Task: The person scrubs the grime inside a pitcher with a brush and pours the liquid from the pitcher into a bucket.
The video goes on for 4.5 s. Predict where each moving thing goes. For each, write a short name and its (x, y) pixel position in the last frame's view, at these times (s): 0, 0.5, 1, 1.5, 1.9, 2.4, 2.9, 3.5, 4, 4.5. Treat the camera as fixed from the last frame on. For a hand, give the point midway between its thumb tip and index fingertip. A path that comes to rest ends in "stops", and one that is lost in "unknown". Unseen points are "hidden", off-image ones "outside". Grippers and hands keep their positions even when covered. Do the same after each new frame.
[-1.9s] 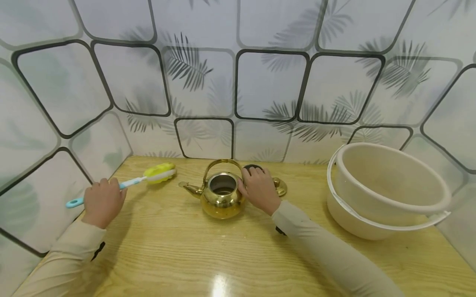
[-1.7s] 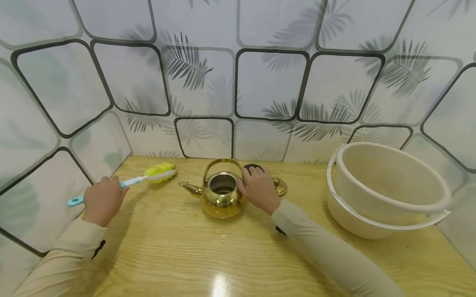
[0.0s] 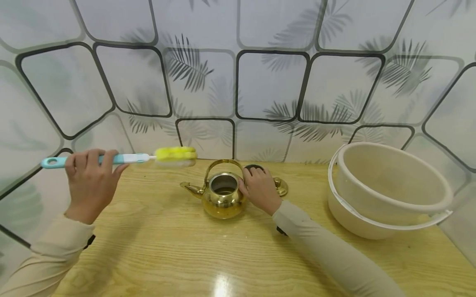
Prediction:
blue-handled yellow sponge brush: (125, 158) (147, 161) (173, 159) (184, 156) (192, 158) (199, 161) (203, 161) (209, 164) stops
left hand: (120, 159) (143, 159) (169, 159) (178, 156) (186, 157) (193, 160) (199, 160) (207, 160) (208, 164) (211, 165)

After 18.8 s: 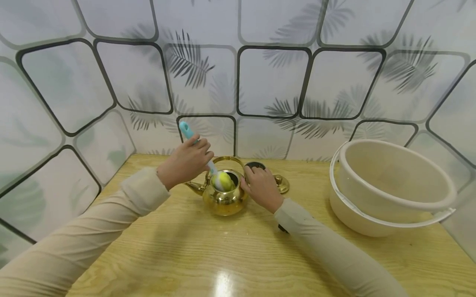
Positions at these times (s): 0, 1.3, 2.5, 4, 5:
left hand: (206, 164) (216, 167) (210, 167) (214, 165) (201, 169)

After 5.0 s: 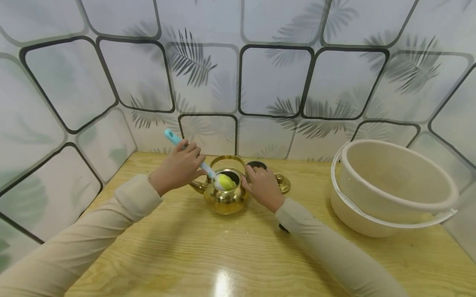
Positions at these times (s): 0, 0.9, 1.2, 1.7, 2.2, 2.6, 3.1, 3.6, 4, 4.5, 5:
blue-handled yellow sponge brush: (203, 165) (201, 154) (194, 154) (183, 151) (176, 156) (169, 162) (167, 170) (162, 164) (147, 157) (132, 162) (125, 170)
left hand: (203, 168) (199, 156) (193, 155) (182, 152) (175, 157) (169, 163) (163, 172) (158, 166) (143, 159) (130, 166) (122, 176)

